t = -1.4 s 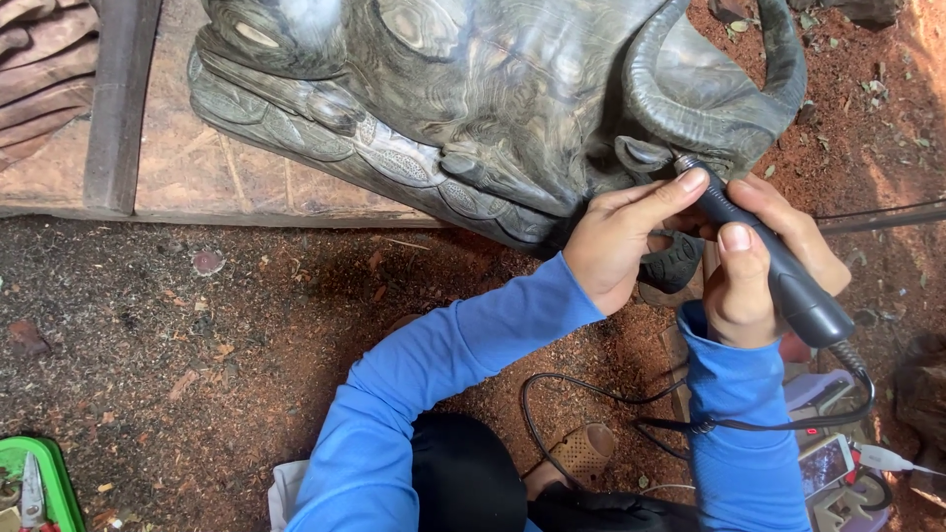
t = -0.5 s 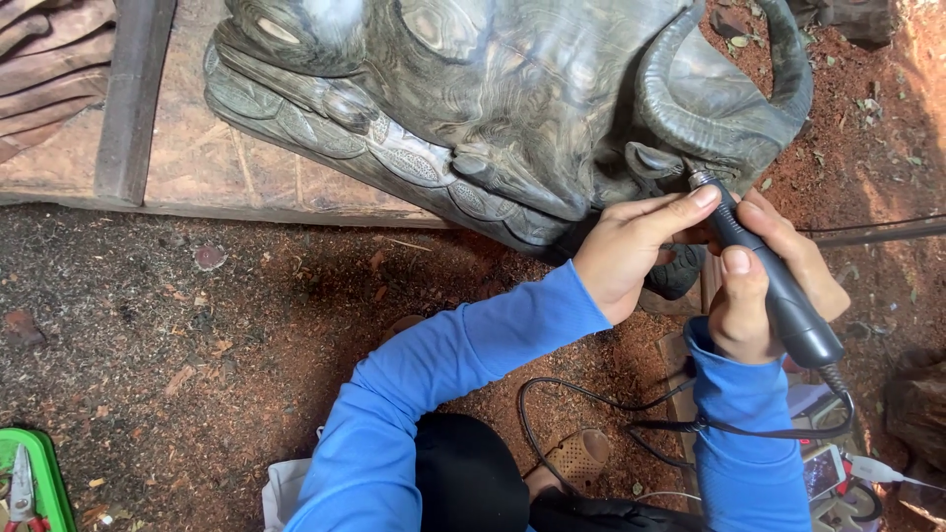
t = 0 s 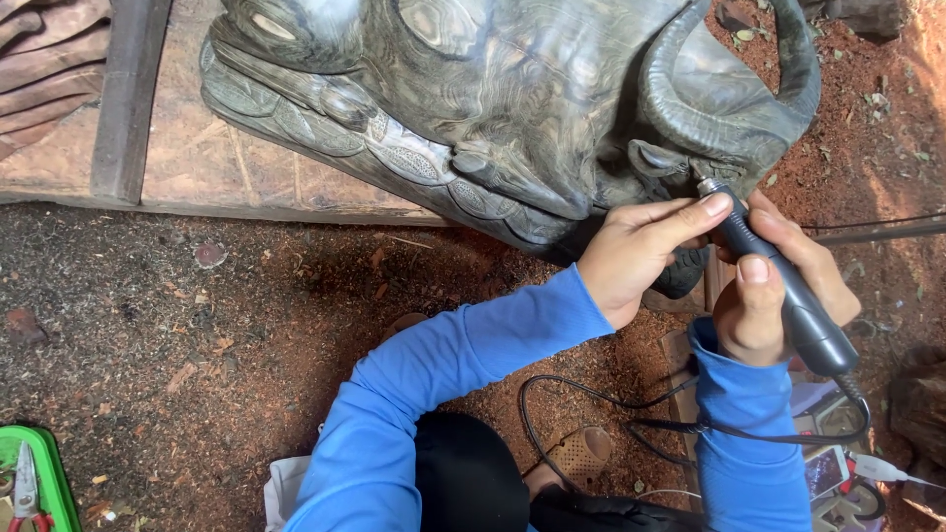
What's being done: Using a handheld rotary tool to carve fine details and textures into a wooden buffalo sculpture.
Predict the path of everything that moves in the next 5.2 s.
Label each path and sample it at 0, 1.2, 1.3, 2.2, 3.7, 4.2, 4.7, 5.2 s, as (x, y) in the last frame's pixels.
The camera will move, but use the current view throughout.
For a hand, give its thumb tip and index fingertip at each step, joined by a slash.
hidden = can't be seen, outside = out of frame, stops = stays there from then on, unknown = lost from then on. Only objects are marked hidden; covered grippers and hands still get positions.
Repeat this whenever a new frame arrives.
black corded rotary tool: (778, 278) (767, 276) (767, 277) (747, 349) (649, 261) stops
left hand: (721, 208)/(732, 208) (725, 207)/(727, 230) (723, 209)/(725, 231) (707, 286)/(721, 282) (676, 220)/(674, 224) (677, 224)/(673, 226) (673, 225)/(671, 225) (680, 217)/(678, 220)
right hand: (748, 259)/(765, 215) (747, 268)/(765, 222) (748, 272)/(763, 223) (710, 362)/(736, 296) (651, 279)/(710, 232) (650, 281)/(713, 234) (642, 284)/(702, 236) (644, 280)/(702, 233)

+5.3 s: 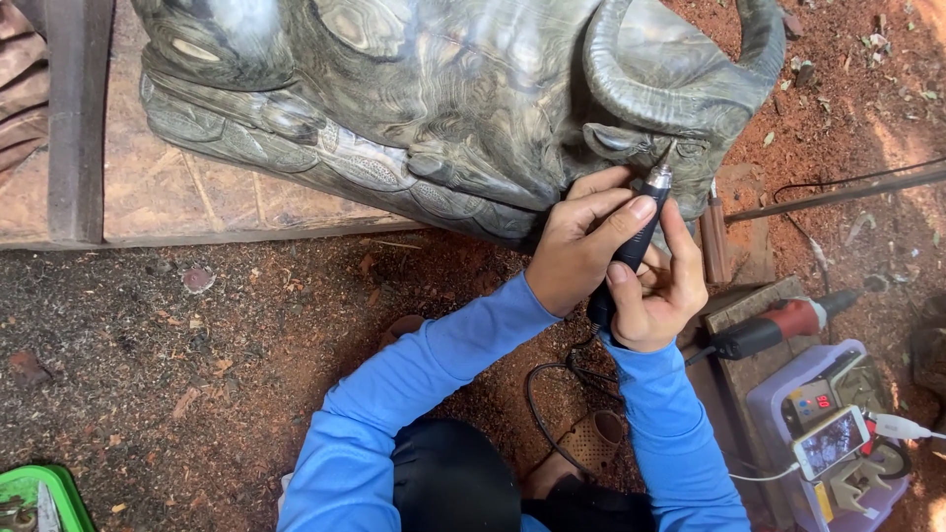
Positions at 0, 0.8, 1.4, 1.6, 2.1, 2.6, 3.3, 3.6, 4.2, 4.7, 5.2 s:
black corded rotary tool: (630, 245) (637, 298) (793, 349) (879, 336) (771, 304) (809, 257) (863, 261) (862, 224) (872, 224) (887, 199) (892, 206)
left hand: (652, 205)/(650, 204) (657, 240)/(683, 229) (766, 266)/(780, 261) (828, 266)/(837, 221) (743, 184)/(766, 177) (725, 164)/(747, 149) (766, 166)/(780, 153) (740, 141)/(762, 134) (738, 151)/(763, 140) (736, 140)/(760, 137) (748, 143)/(773, 133)
right hand: (630, 267)/(689, 211) (622, 329)/(661, 258) (721, 377)/(738, 299) (858, 319)/(855, 243) (732, 244)/(759, 196) (740, 189)/(758, 150) (774, 180)/(796, 137) (758, 147)/(770, 121) (776, 157)/(773, 129) (780, 142)/(772, 109) (786, 146)/(780, 116)

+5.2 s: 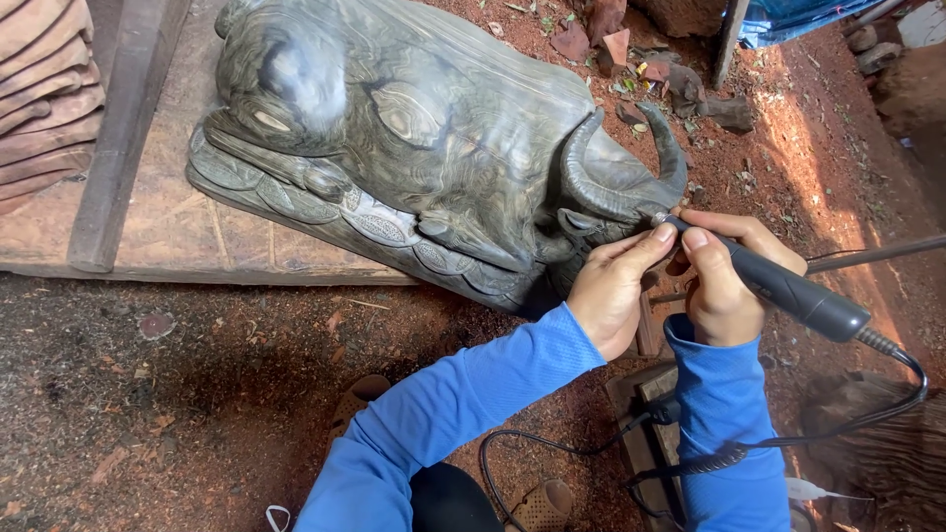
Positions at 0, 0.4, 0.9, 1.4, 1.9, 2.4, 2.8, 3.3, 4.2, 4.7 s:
black corded rotary tool: (760, 275) (758, 259) (766, 268) (760, 262) (758, 281) (694, 381) (713, 323) (705, 314) stops
left hand: (671, 231)/(686, 226) (663, 220)/(678, 217) (673, 224)/(687, 220) (669, 221)/(684, 222) (676, 235)/(688, 226) (681, 319)/(695, 318) (662, 270)/(671, 280) (670, 251)/(681, 252) (648, 266)/(669, 255) (647, 257)/(672, 256)
right hand: (695, 232)/(690, 214) (691, 219)/(682, 203) (698, 221)/(694, 207) (694, 219)/(690, 203) (699, 236)/(699, 217) (673, 405)/(700, 345) (697, 309)/(693, 276) (668, 288)/(677, 260) (687, 295)/(686, 256) (677, 285)/(678, 252)

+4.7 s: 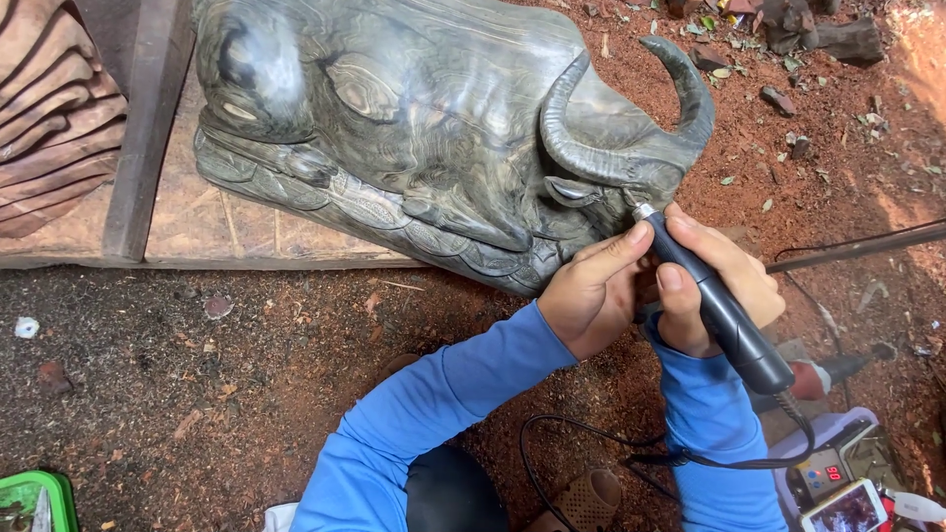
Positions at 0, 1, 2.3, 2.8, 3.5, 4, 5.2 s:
black corded rotary tool: (711, 297) (713, 295) (722, 291) (725, 333) (738, 220) (722, 222) (712, 297)
grey-green wooden buffalo sculpture: (440, 132) (440, 132) (440, 132) (440, 132) (463, 149) (479, 127) (482, 162)
left hand: (647, 230)/(682, 227) (647, 231)/(684, 226) (658, 232)/(687, 216) (691, 278)/(715, 267) (341, 146)/(235, 131) (343, 80)/(250, 52) (600, 292)/(594, 292)
right hand: (670, 264)/(679, 222) (673, 265)/(681, 219) (686, 265)/(694, 217) (704, 318)/(734, 263) (748, 184)/(755, 173) (728, 192)/(727, 176) (724, 265)/(728, 248)

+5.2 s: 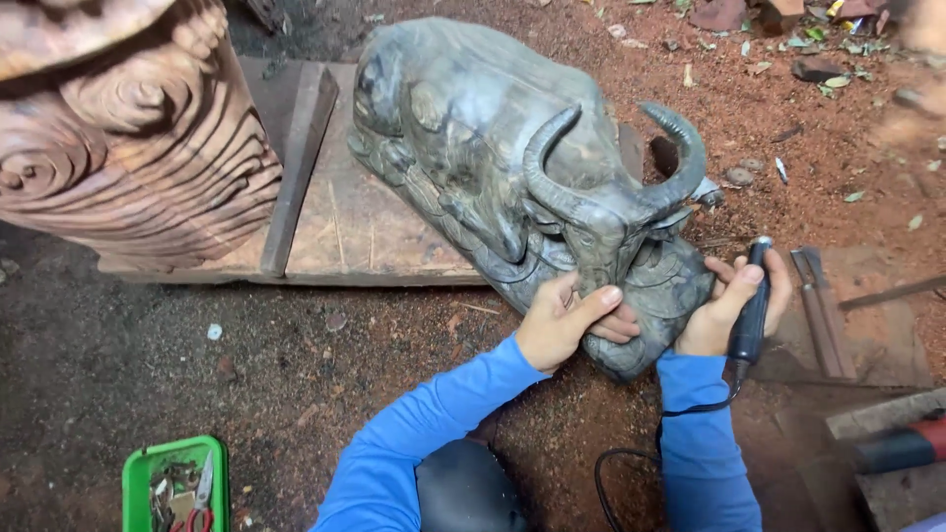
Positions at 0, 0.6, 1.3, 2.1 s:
black corded rotary tool: (751, 303) (724, 390) (641, 335) (657, 355)
left hand: (616, 294)/(618, 296) (653, 347)/(689, 322) (594, 266)/(627, 260) (616, 285)/(639, 282)
right hand: (755, 268)/(767, 253) (687, 356)/(738, 313) (577, 283)/(587, 255) (596, 294)/(609, 265)

